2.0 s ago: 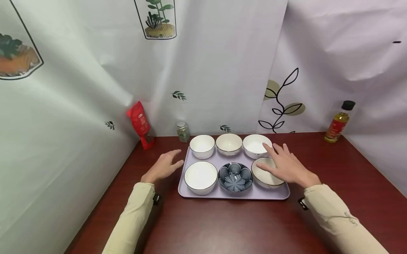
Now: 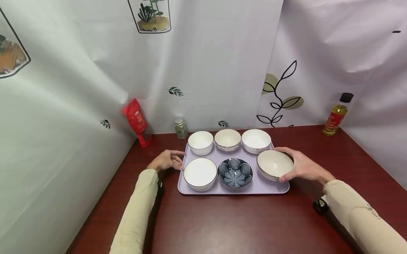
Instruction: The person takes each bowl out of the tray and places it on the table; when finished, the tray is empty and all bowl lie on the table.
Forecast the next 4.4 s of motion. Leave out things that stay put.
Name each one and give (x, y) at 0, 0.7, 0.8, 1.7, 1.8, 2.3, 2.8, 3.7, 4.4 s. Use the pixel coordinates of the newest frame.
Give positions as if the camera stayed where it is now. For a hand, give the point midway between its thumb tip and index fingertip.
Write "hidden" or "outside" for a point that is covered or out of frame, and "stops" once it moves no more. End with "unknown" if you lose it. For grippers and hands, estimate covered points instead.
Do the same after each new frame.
cream bowl with dark rim: (275, 165) (293, 145) (292, 143) (288, 137) stops
right hand: (274, 164) (293, 144) (293, 142) (290, 135) (290, 135) (277, 128) (262, 144) (254, 139) (259, 139)

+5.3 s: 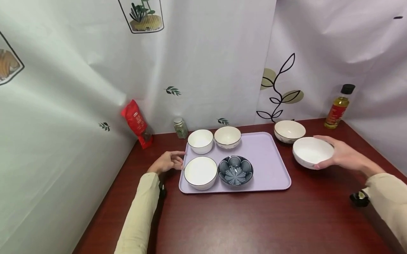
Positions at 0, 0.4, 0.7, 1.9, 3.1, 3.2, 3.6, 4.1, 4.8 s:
white bowl with small floral pattern: (314, 152) (330, 144) (326, 132) (322, 131) stops
blue flower-patterned bowl: (235, 171) (235, 171) (235, 171) (235, 171) (235, 171) (235, 171) (235, 171) (235, 171) (247, 170)
right hand: (315, 151) (335, 141) (333, 131) (326, 130) (255, 149) (252, 151) (236, 163) (233, 171) (247, 172)

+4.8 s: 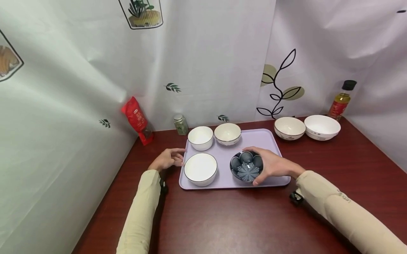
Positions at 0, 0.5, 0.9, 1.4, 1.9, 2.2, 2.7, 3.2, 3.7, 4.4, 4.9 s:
blue flower-patterned bowl: (247, 167) (283, 157) (301, 154) (300, 151) stops
right hand: (246, 169) (282, 158) (302, 154) (300, 150) (298, 148) (296, 145) (261, 128) (235, 130) (226, 133) (226, 133) (232, 130)

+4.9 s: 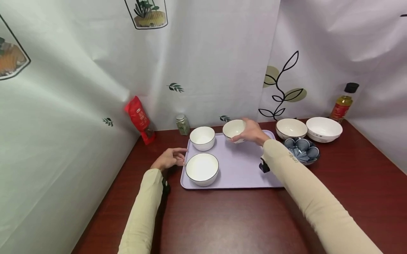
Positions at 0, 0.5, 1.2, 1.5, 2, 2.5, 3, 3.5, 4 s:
cream bowl with dark rim: (235, 131) (250, 130) (279, 136) (296, 138) (321, 140) (340, 140) (339, 149) stops
right hand: (234, 130) (250, 129) (279, 135) (296, 135) (322, 136) (342, 136) (342, 145) stops

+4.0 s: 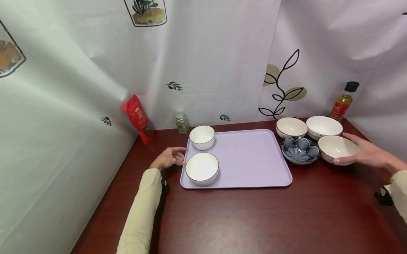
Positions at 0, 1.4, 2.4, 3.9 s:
white ribbed bowl with black rim: (202, 169) (202, 169) (201, 168) (253, 165)
right hand: (341, 146) (236, 148) (199, 168) (254, 165)

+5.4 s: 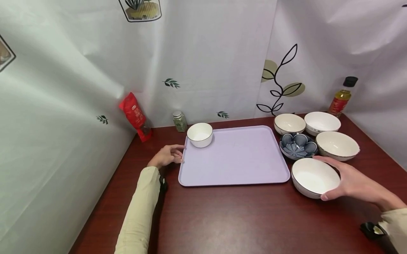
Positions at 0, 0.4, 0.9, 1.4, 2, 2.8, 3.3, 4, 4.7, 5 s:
white ribbed bowl with black rim: (200, 135) (200, 135) (200, 135) (200, 135) (200, 135) (199, 135) (202, 136) (205, 128) (235, 127) (255, 129)
right hand: (318, 177) (319, 176) (319, 168) (269, 141) (213, 134) (197, 133) (200, 133) (204, 127) (236, 125) (255, 126)

